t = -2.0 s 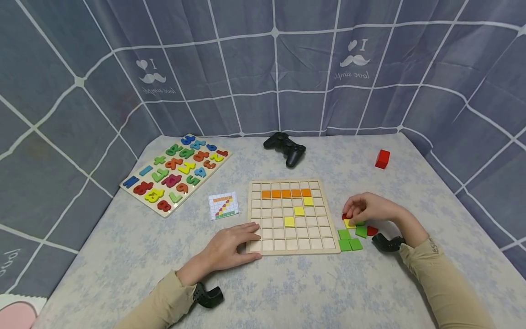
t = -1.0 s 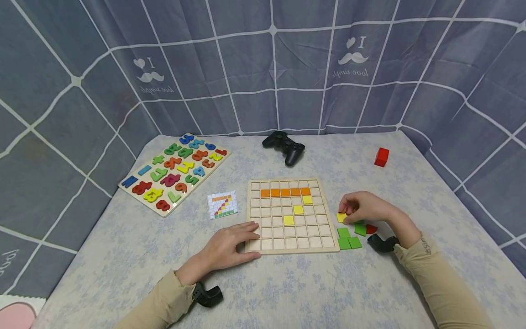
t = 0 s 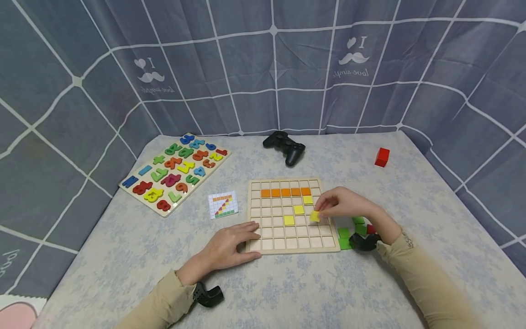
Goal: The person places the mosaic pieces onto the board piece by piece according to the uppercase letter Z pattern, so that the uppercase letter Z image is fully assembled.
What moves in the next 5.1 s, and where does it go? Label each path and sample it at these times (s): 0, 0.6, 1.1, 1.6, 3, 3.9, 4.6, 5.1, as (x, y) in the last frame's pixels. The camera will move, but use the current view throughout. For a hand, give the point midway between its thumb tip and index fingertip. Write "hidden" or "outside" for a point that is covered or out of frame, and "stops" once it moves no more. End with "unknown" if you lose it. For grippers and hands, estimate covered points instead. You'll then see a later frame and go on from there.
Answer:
yellow square tile: (315, 217) (278, 232) stops
red quarter-circle tile: hidden (358, 200) (358, 200) (358, 200) (357, 200) (328, 193) (298, 201) (298, 201)
right hand: (315, 216) (276, 229) (299, 214) (343, 192) (354, 197) (325, 195) (294, 199) (304, 194)

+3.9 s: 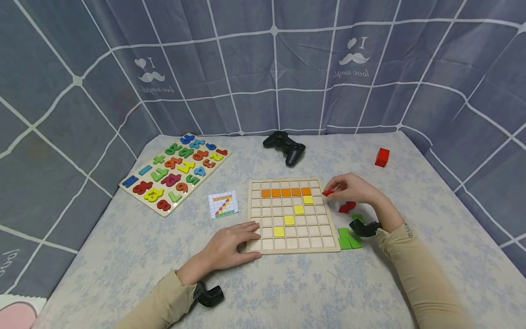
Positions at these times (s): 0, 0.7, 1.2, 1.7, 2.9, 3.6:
red quarter-circle tile: (328, 193) (298, 201) stops
right hand: (325, 195) (294, 199) (304, 194) (327, 195) (346, 203) (348, 205)

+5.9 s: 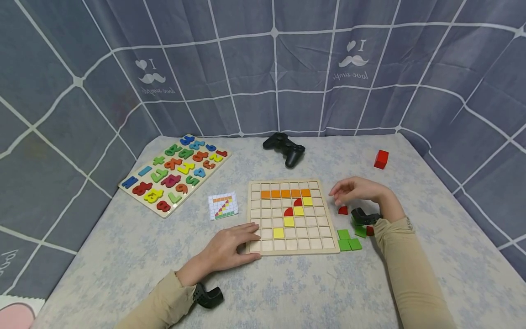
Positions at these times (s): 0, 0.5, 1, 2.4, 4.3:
red quarter-circle tile: (343, 211) (343, 211) (342, 211) (319, 203) (278, 222)
right hand: (331, 201) (337, 203) (339, 208) (317, 203) (347, 214)

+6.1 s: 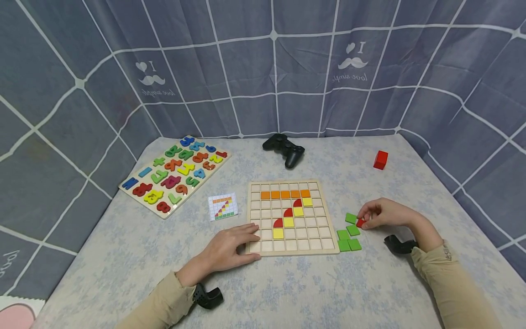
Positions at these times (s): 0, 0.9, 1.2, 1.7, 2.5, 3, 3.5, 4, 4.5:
red quarter-circle tile: (361, 223) (319, 222) (284, 230) (267, 236) stops
right hand: (360, 224) (315, 224) (281, 228) (266, 232) (318, 210) (344, 211) (347, 215) stops

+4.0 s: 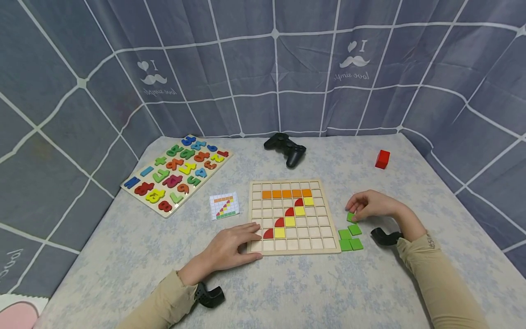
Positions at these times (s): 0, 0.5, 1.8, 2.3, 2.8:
green square tile: (352, 218) (349, 216) (268, 245) stops
right hand: (348, 216) (348, 217) (266, 242) (290, 237) (327, 228)

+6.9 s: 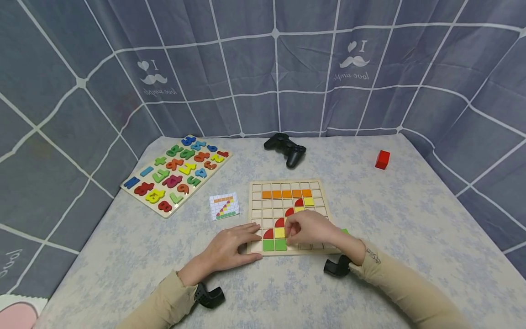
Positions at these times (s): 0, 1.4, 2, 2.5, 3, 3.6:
green square tile: (344, 231) (344, 231) (344, 231) (344, 231) (343, 233) (332, 231)
right hand: (286, 241) (340, 227) (341, 230) (341, 232) (342, 234) (333, 230)

